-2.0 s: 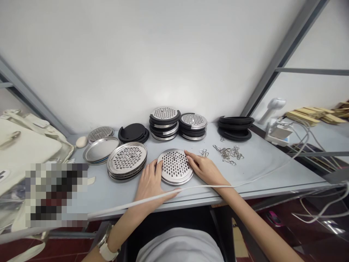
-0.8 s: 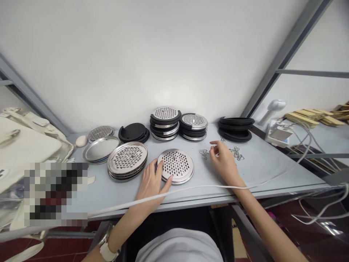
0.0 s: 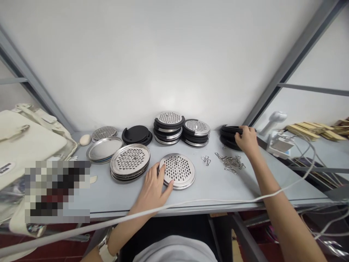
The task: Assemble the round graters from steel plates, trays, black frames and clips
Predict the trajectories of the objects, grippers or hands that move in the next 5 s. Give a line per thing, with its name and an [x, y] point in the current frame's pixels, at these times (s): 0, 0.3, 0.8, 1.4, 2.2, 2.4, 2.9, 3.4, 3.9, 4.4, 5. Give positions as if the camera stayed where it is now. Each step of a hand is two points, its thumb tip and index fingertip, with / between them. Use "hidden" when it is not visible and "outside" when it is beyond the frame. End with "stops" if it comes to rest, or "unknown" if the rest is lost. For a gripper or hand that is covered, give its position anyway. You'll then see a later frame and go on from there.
perforated steel grater plate with tray: [177, 170] [177, 170] [177, 170] [177, 170] [183, 180] [183, 180] [187, 178] [196, 158] [207, 154] [200, 158] [189, 165]
round black plastic frame: [236, 130] [235, 130] [237, 109] [168, 154] [169, 160] [170, 160] [171, 162] [175, 174] [172, 175] [174, 173] [172, 169]
left hand: [171, 181]/[167, 165] [171, 181]/[168, 165] [170, 181]/[167, 164] [164, 174]/[164, 171] [165, 168]/[162, 166] [166, 169]/[163, 166] [166, 169]/[164, 170] [161, 170]/[160, 177] [162, 168]/[161, 173] [163, 168]/[160, 162] [165, 174]/[165, 161]
right hand: [238, 133]/[239, 128] [235, 132]/[238, 128] [228, 125]/[229, 119] [180, 181]/[169, 174] [187, 162]/[187, 159] [187, 162]/[186, 159] [190, 159]/[189, 156] [210, 152]/[211, 149] [229, 151]/[230, 150] [222, 152]/[220, 149] [203, 158]/[202, 155]

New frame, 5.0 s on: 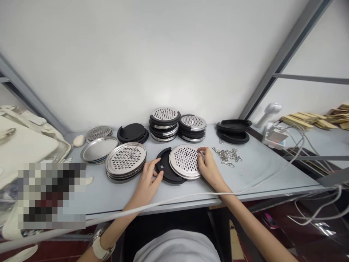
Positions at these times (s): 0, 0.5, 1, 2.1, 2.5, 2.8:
perforated steel grater plate with tray: [186, 161] [182, 163] [181, 164] stops
left hand: [162, 171]/[161, 159] [162, 171]/[162, 159] [162, 172]/[162, 157] [164, 173]/[158, 157] [164, 174]/[168, 164] [164, 175]/[168, 163]
right hand: [199, 154]/[199, 150] [197, 154]/[193, 155] [195, 155]/[190, 154] [194, 157]/[192, 150] [193, 157]/[190, 153] [192, 156]/[189, 153]

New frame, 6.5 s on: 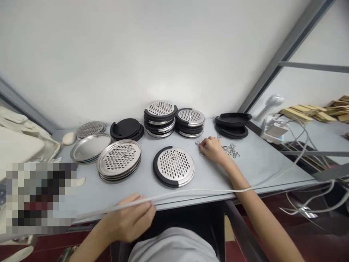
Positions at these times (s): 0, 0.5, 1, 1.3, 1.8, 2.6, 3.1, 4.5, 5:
perforated steel grater plate with tray: [176, 164] [176, 166] [176, 165] [176, 165] [176, 164] [172, 166] [147, 148] hidden hidden
round black plastic frame: [158, 170] [160, 171] [159, 169] [159, 170] [159, 169] [154, 165] [158, 161] [168, 169] [162, 167]
small metal wire clip: [199, 146] [203, 141] [193, 142] [191, 145] [189, 147] [187, 153] [190, 148] [184, 156] [183, 163]
left hand: [147, 208]/[154, 206] [162, 188]/[167, 171] [161, 187]/[166, 168] [158, 186]/[164, 168] [159, 186]/[164, 169] [165, 189]/[166, 171] [143, 172]/[141, 166] [159, 189]/[158, 169] [159, 187]/[156, 170]
right hand: [202, 145]/[202, 147] [203, 143]/[204, 143] [197, 143]/[196, 143] [196, 144]/[193, 142] [195, 147]/[190, 146] [193, 151]/[189, 149] [197, 148]/[194, 145] [188, 158]/[186, 159] [185, 164]/[186, 169]

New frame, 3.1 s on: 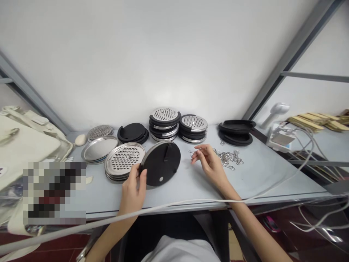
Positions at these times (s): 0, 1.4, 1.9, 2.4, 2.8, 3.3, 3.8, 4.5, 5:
round black plastic frame: [161, 164] [170, 172] [165, 170] [165, 170] [165, 173] [165, 173] [164, 173] [165, 180] [165, 179]
small metal wire clip: [193, 152] [186, 160] [185, 167] [185, 164] [176, 150] [177, 157] [178, 158] [182, 168] [182, 166]
left hand: [147, 172]/[145, 167] [161, 190]/[161, 171] [161, 188]/[159, 172] [166, 192]/[170, 180] [163, 195]/[168, 188] [163, 196]/[169, 186] [163, 196]/[169, 186] [165, 197]/[175, 181] [166, 197]/[175, 179]
right hand: [199, 152]/[196, 150] [190, 162]/[188, 163] [187, 168]/[188, 173] [188, 163]/[189, 169] [177, 150]/[182, 159] [178, 155]/[179, 163] [179, 158]/[180, 164] [184, 166]/[187, 176] [184, 166]/[185, 172]

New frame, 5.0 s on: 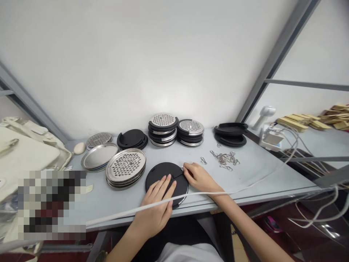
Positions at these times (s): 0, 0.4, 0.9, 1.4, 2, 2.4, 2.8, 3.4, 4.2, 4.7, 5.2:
left hand: [168, 200]/[177, 182] [174, 206]/[177, 183] [174, 206]/[177, 183] [174, 206]/[178, 184] [175, 207]/[177, 183] [175, 207]/[177, 183] [175, 206]/[177, 184] [176, 208]/[178, 183] stops

